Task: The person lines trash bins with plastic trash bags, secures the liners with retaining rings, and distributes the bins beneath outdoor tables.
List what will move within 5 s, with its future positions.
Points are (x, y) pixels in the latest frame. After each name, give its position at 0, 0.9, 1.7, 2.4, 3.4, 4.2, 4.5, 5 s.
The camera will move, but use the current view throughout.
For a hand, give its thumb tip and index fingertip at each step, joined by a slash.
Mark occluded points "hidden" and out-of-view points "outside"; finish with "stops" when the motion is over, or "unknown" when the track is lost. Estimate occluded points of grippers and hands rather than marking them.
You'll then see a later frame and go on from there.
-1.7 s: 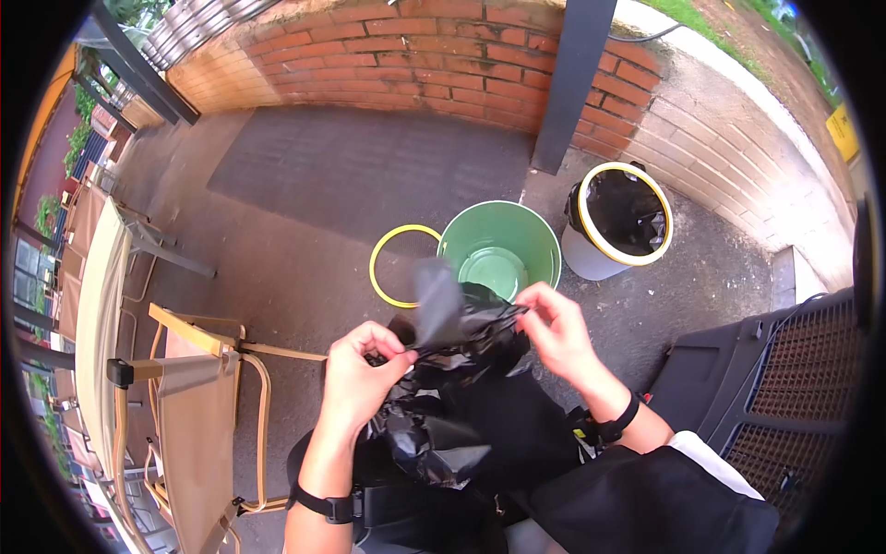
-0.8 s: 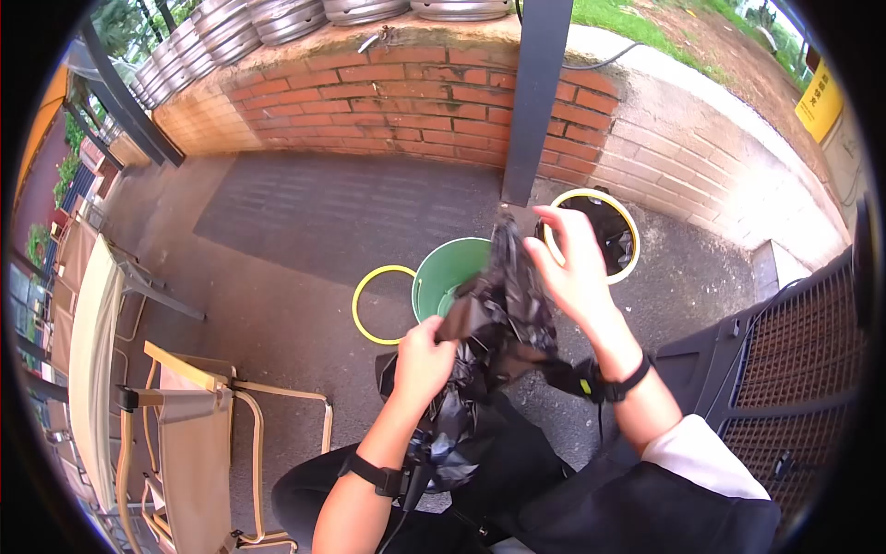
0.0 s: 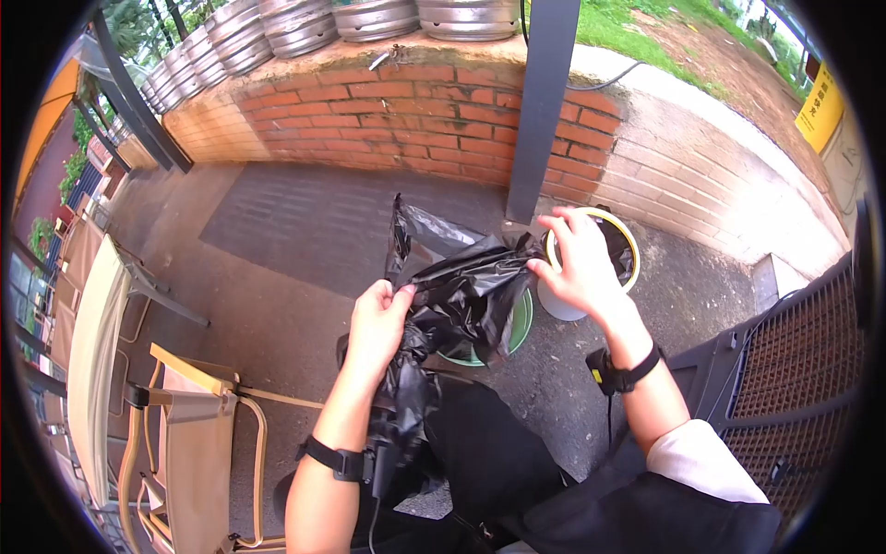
black trash bag: (460, 284) (485, 259) (483, 303) (459, 313) (463, 301) (466, 291) (473, 296) (480, 312)
bunch of black trash bags: (399, 402) (423, 400) (445, 418) (390, 361) (398, 356) (369, 322) (372, 334) (395, 346)
left hand: (409, 286)/(392, 312) (439, 343)/(428, 334) (435, 339)/(452, 335) (396, 297)/(390, 301) (384, 286)/(377, 292) (414, 322)/(411, 304) (417, 332)/(416, 321) (441, 367)/(445, 361)
right hand: (534, 263)/(542, 225) (560, 267)/(561, 258) (478, 313)/(473, 301) (468, 322)/(474, 317) (500, 252)/(507, 251) (506, 281)/(501, 259) (521, 315)/(517, 307) (533, 344)/(536, 341)

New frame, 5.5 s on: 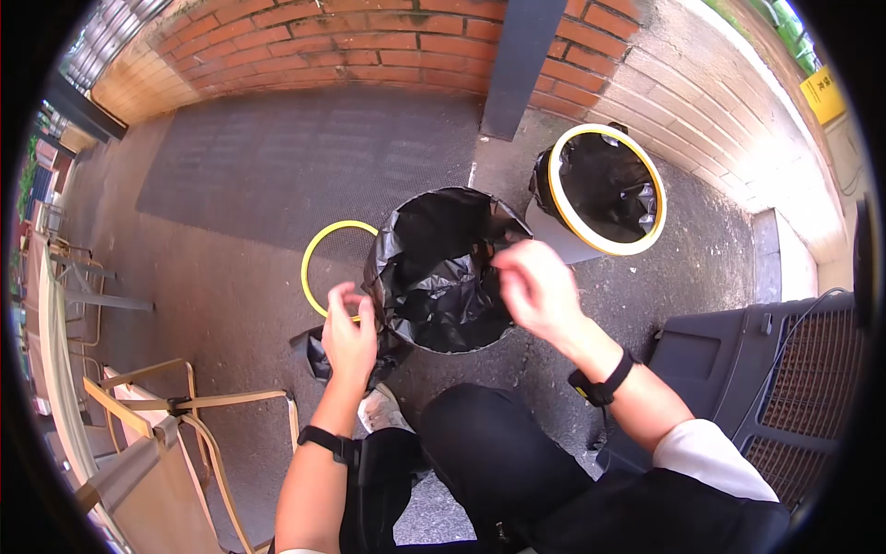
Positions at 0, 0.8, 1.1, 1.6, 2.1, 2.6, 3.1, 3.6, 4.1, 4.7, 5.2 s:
black trash bag: (446, 270) (446, 270) (446, 270) (446, 270) (446, 270) (446, 270) (446, 270) (446, 270) (460, 266) (377, 190) (371, 200)
bunch of black trash bags: (325, 355) (374, 371) (384, 381) (347, 362) (327, 346) (330, 333) (345, 333) (350, 330) (362, 344) (302, 309) (247, 333)
green trash bin: (447, 274) (447, 274) (447, 274) (447, 274) (447, 274) (447, 274) (447, 274) (447, 274) (459, 270) (382, 196) (381, 213)
yellow retaining ring: (346, 270) (346, 271) (355, 290) (291, 256) (387, 237) (467, 266) (469, 263) (469, 262) (460, 266) (377, 190) (372, 201)
left hand: (363, 300)/(353, 291) (367, 322)/(361, 306) (369, 332)/(368, 329) (291, 296)/(287, 293) (267, 283)/(281, 272) (395, 314)/(385, 327) (397, 297)/(386, 310) (397, 293)/(390, 308) (414, 308)/(405, 315) (257, 258)/(266, 257) (212, 394)/(234, 366)
right hand: (510, 273)/(504, 266) (461, 303)/(455, 288) (524, 332)/(519, 327) (552, 340)/(546, 333) (517, 274)/(509, 253) (552, 279)/(558, 253) (552, 260)/(553, 242) (541, 237)/(538, 235) (540, 283)/(530, 289) (446, 224)/(447, 233) (583, 318)/(588, 319)

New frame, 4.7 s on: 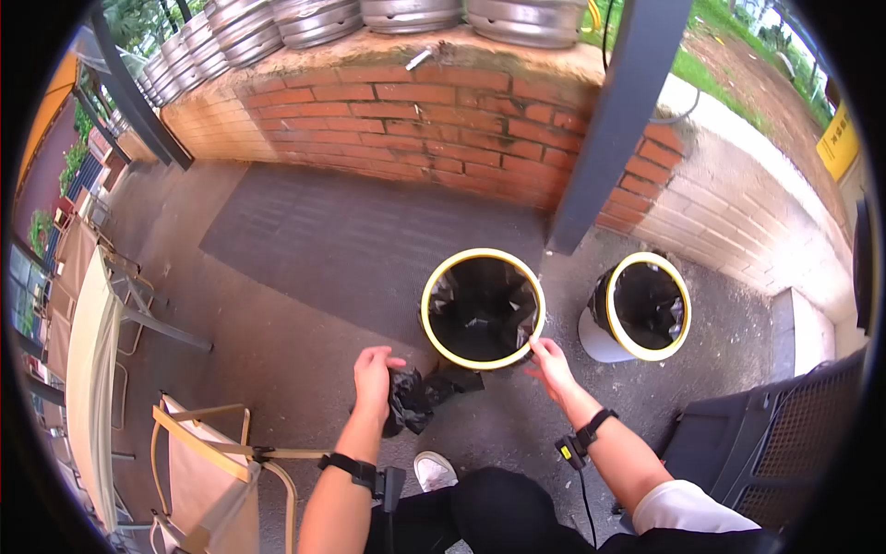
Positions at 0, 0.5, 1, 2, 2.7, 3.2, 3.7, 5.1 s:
bunch of black trash bags: (418, 395) (397, 414) outside outside hidden (119, 440) outside (366, 535)
blue trash bin: hidden outside outside outside hidden hidden (642, 510) (612, 426)
left hand: (383, 351)/(387, 350) (354, 457)/(383, 437) outside outside unknown
right hand: (532, 339)/(528, 343) (631, 410)/(632, 410) outside outside unknown

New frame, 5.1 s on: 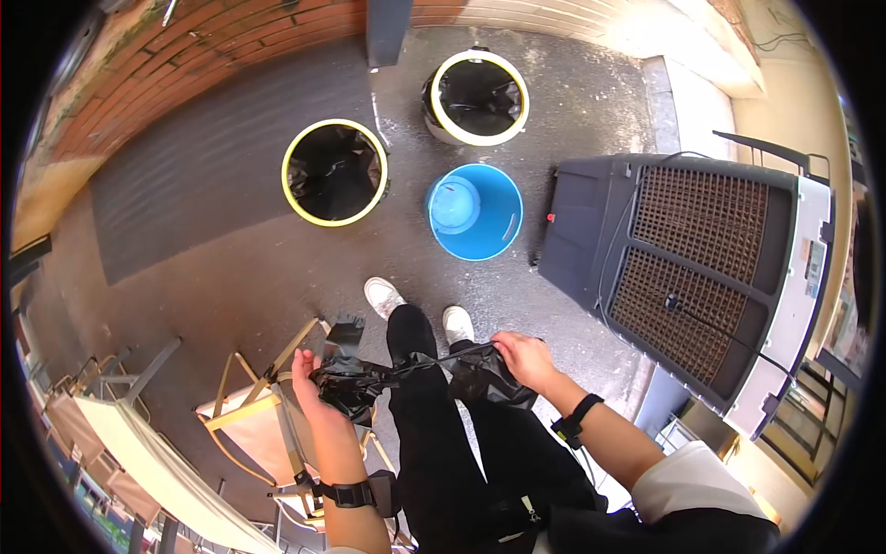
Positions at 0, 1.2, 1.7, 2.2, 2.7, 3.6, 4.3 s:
bunch of black trash bags: (349, 381) (416, 384) (382, 383) (410, 394) (336, 378) (394, 387) hidden
black trash bag: (478, 374) (517, 358) (495, 348) (494, 338) (504, 341) (504, 324) (528, 345)
left hand: (293, 349)/(305, 354) (503, 365)/(490, 370) (463, 349)/(457, 345) (495, 387)/(480, 385) (415, 375)/(407, 338) (455, 362)/(439, 329) (491, 371)/(489, 366)
right hand: (499, 346)/(497, 343) (528, 356)/(530, 344) (519, 370)/(528, 372) (530, 377)/(542, 372) (600, 327)/(607, 313) (555, 328)/(559, 314) (533, 356)/(582, 314)

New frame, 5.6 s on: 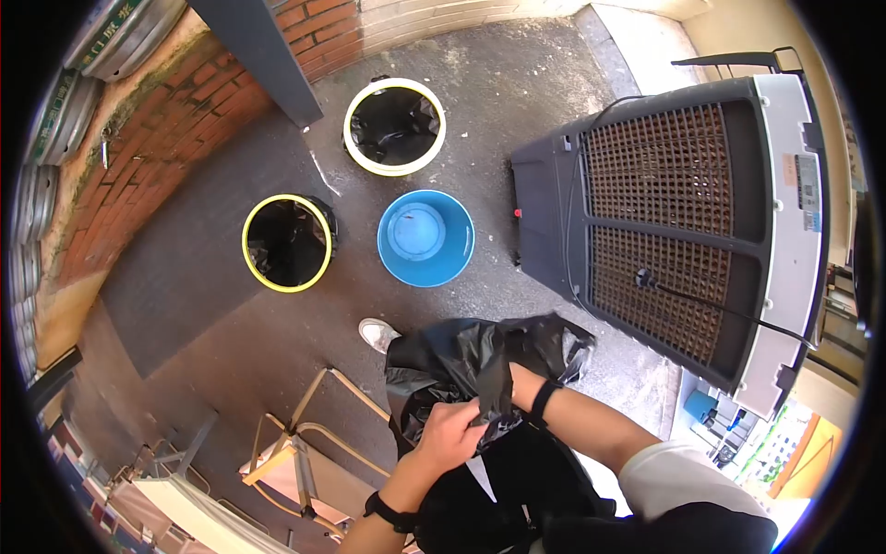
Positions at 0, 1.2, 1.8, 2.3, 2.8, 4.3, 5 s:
black trash bag: (471, 367) (413, 248) (404, 259) (410, 251) (410, 238) (422, 252) (425, 249)
left hand: (485, 421)/(491, 405) (393, 281)/(385, 280) (369, 289)/(367, 285) (338, 278)/(352, 282) (355, 275)/(357, 280) (398, 312)/(402, 303) (399, 281)/(378, 270)
right hand: (467, 387)/(461, 380) (434, 254)/(435, 248) (413, 250)/(404, 242) (447, 210)/(450, 206) (438, 196)/(441, 197) (476, 268)/(472, 264) (435, 276)/(427, 251)

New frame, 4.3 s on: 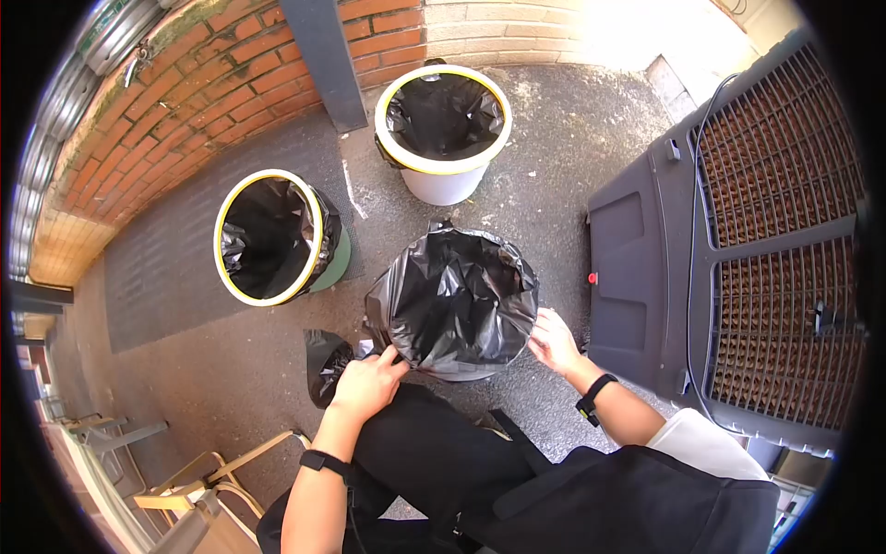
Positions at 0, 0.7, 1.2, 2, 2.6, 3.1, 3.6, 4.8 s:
bunch of black trash bags: (330, 367) (369, 383) (360, 396) (348, 406) (350, 403) (312, 412) (314, 408) (321, 412)
blue trash bin: (454, 307) (454, 307) (454, 307) (454, 307) (454, 307) (454, 307) (454, 307) (411, 314)
black trash bag: (454, 302) (460, 302) (433, 309) (426, 311) stops
yellow retaining ring: (443, 118) (443, 118) (443, 118) (443, 119) (442, 116) (422, 309) stops
left hand: (394, 382)/(404, 369) (409, 335)/(383, 315) (380, 353)/(364, 331) (369, 350)/(358, 335) (370, 348)/(359, 336) (345, 336)/(339, 328) (358, 348)/(352, 345) (388, 372)/(369, 350)
right hand: (530, 342)/(525, 335) (467, 346)/(463, 311) (428, 280)/(423, 286) (462, 172)/(461, 167) (461, 165)/(461, 155) (458, 391)/(452, 378) (489, 285)/(491, 262) (471, 368)/(489, 339)

